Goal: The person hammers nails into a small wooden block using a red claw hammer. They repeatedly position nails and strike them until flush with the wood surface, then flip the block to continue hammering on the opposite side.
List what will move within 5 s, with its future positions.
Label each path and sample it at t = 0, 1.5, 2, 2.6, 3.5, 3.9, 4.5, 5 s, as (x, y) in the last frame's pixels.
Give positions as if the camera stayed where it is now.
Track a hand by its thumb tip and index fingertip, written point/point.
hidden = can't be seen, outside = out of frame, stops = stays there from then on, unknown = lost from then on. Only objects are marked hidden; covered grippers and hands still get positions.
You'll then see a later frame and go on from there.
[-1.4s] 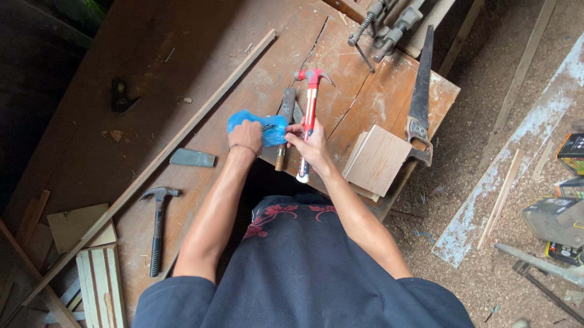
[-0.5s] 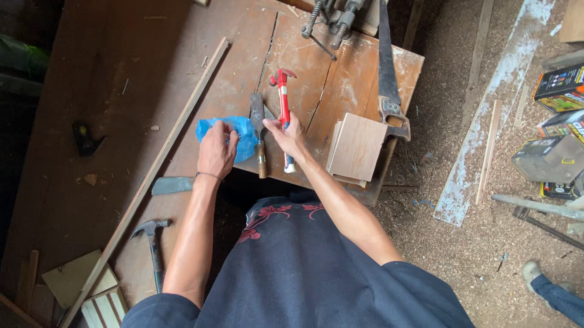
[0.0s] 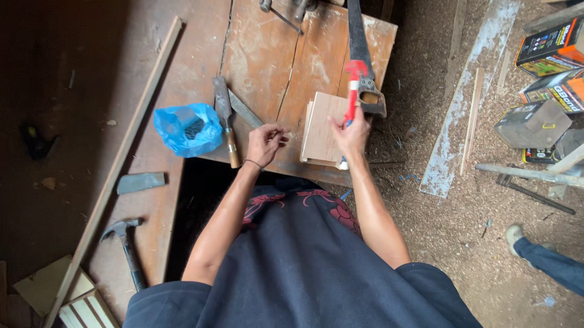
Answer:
red claw hammer: (352, 102) (377, 117) (375, 117) (383, 126) (344, 143) (342, 143) (348, 136) (346, 138)
left hand: (282, 131)/(286, 129) (305, 131)/(304, 120) (315, 134)/(313, 118) (316, 115)/(312, 109) (316, 120)/(311, 111) stops
right hand: (330, 120)/(344, 117) (348, 131)/(365, 125) (347, 127)/(365, 123) (358, 133)/(369, 138) (341, 152)/(344, 154) (339, 150)/(341, 152) (345, 147)/(345, 148) (345, 150)/(344, 146)

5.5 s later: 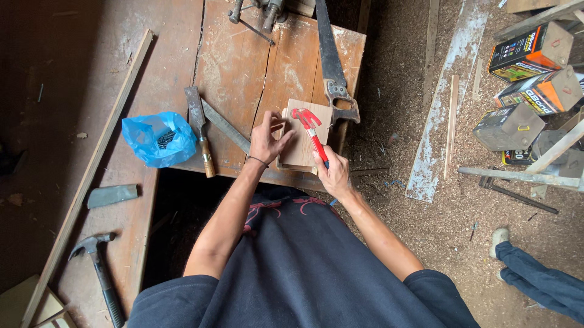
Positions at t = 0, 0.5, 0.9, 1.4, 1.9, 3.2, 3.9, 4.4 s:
red claw hammer: (317, 142) (310, 142) (317, 133) (311, 141) (329, 142) (348, 129) (354, 129) (354, 128)
left hand: (292, 131)/(276, 118) (288, 146)/(273, 132) (290, 145)/(271, 131) (290, 146)/(272, 130) (290, 146)/(272, 130) (289, 173)/(277, 141) (287, 164)/(277, 141) (287, 166)/(277, 143)
right hand: (314, 152)/(316, 150) (309, 153)/(311, 151) (314, 147)/(317, 145) (312, 151)/(315, 151) (319, 151)/(323, 144) (332, 141)/(345, 147) (328, 140)/(343, 135) (329, 138)/(342, 132)

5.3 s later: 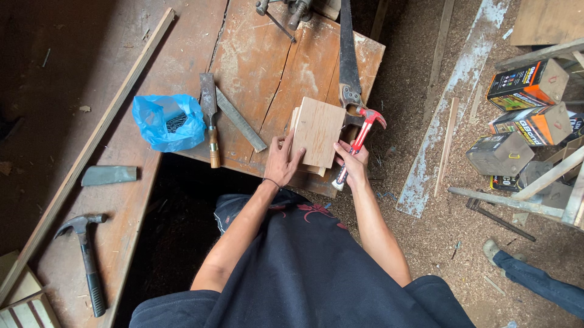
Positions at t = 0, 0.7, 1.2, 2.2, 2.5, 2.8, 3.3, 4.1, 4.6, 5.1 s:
red claw hammer: (361, 138) (358, 135) (326, 144) (333, 151) (315, 153) (315, 155) (307, 154) (324, 147) (309, 149) (327, 142)
small wooden block: (318, 134) (315, 133) (313, 132) (312, 132) (310, 133) (310, 137) (307, 135) (303, 129) stops
left hand: (303, 150)/(292, 130) (301, 151)/(290, 129) (301, 149)/(290, 129) (299, 150)/(283, 127) (298, 151)/(282, 133) (298, 152)/(284, 138) (295, 151)/(281, 135) stops
right hand: (336, 145)/(348, 143) (333, 144)/(346, 140) (326, 155)/(328, 157) (327, 173)/(329, 175) (310, 175)/(315, 175) (309, 176)/(315, 178) (307, 172)/(309, 172) (311, 167)/(314, 166) stops

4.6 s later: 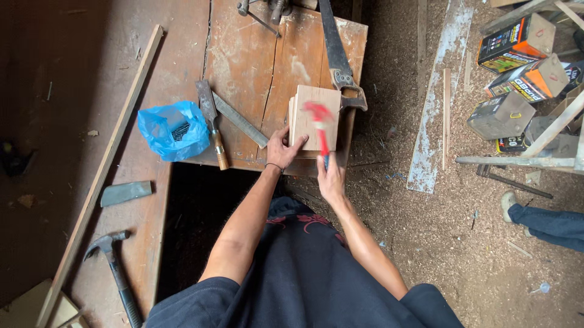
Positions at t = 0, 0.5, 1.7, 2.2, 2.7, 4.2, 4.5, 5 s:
red claw hammer: (322, 135) (340, 125) (365, 104) (365, 98) (362, 98) (343, 124) (329, 121) (348, 130)
small wooden block: (315, 119) (314, 119) (325, 117) (328, 114) (327, 113) (320, 118) (322, 111) (319, 116)
left hand: (306, 136)/(291, 123) (306, 139)/(289, 126) (313, 135)/(297, 113) (316, 131)/(301, 109) (317, 132)/(301, 110) (310, 135)/(293, 119) stops
right hand: (326, 152)/(329, 147) (330, 150)/(332, 149) (345, 127)/(354, 120) (338, 123)/(348, 113) (339, 123)/(348, 113) (339, 144)/(337, 142) (330, 144)/(330, 144) (339, 147)/(344, 136)

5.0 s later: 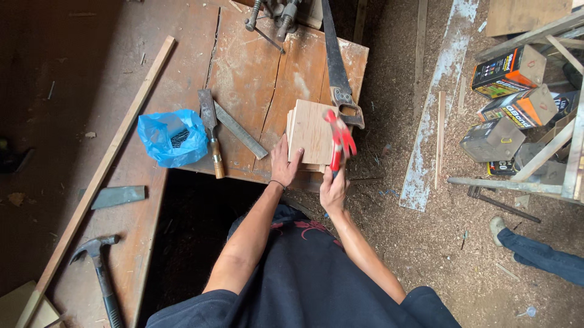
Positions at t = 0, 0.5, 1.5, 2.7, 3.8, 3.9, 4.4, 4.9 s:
red claw hammer: (338, 150) (317, 146) (318, 150) (322, 148) (370, 142) (371, 149) (367, 158) (363, 151)
small wooden block: (311, 134) (313, 132) (313, 134) (316, 139) (321, 139) (323, 139) (317, 132) (314, 131)
left hand: (300, 150)/(283, 135) (300, 151)/(284, 135) (301, 151)/(285, 134) (300, 153)/(285, 135) (309, 153)/(292, 129) (321, 155)/(306, 126) (320, 167)/(326, 121) (323, 158)/(318, 117)
right hand: (328, 166)/(334, 155) (319, 169)/(323, 164) (327, 162)/(332, 153) (324, 166)/(328, 165) (362, 160)/(360, 170) (366, 167)/(361, 177) (367, 177)/(361, 184) (364, 171)/(359, 177)

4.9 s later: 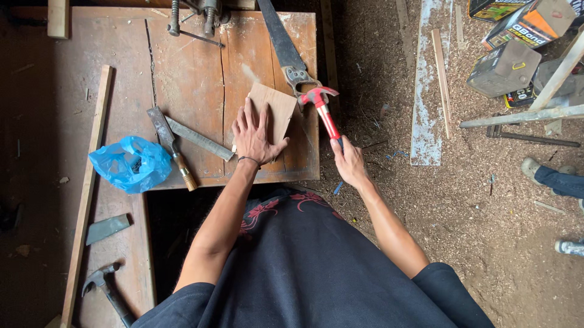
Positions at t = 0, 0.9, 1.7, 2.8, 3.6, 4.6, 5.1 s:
red claw hammer: (328, 120) (322, 123) (318, 163) (303, 170) (310, 173) (301, 169) (304, 168)
small wooden block: (266, 118) (265, 122) (268, 130) (266, 131) stops
left hand: (286, 142)/(264, 102) (284, 145)/(264, 106) (286, 129)/(281, 108) (284, 127)/(280, 109) (276, 126)/(277, 109) stops
right hand: (334, 142)/(334, 148) (335, 141)/(339, 144) (319, 173)/(312, 173) (308, 174)/(298, 183) (309, 173)/(301, 182) (305, 175)/(297, 185) (306, 171)/(297, 180)

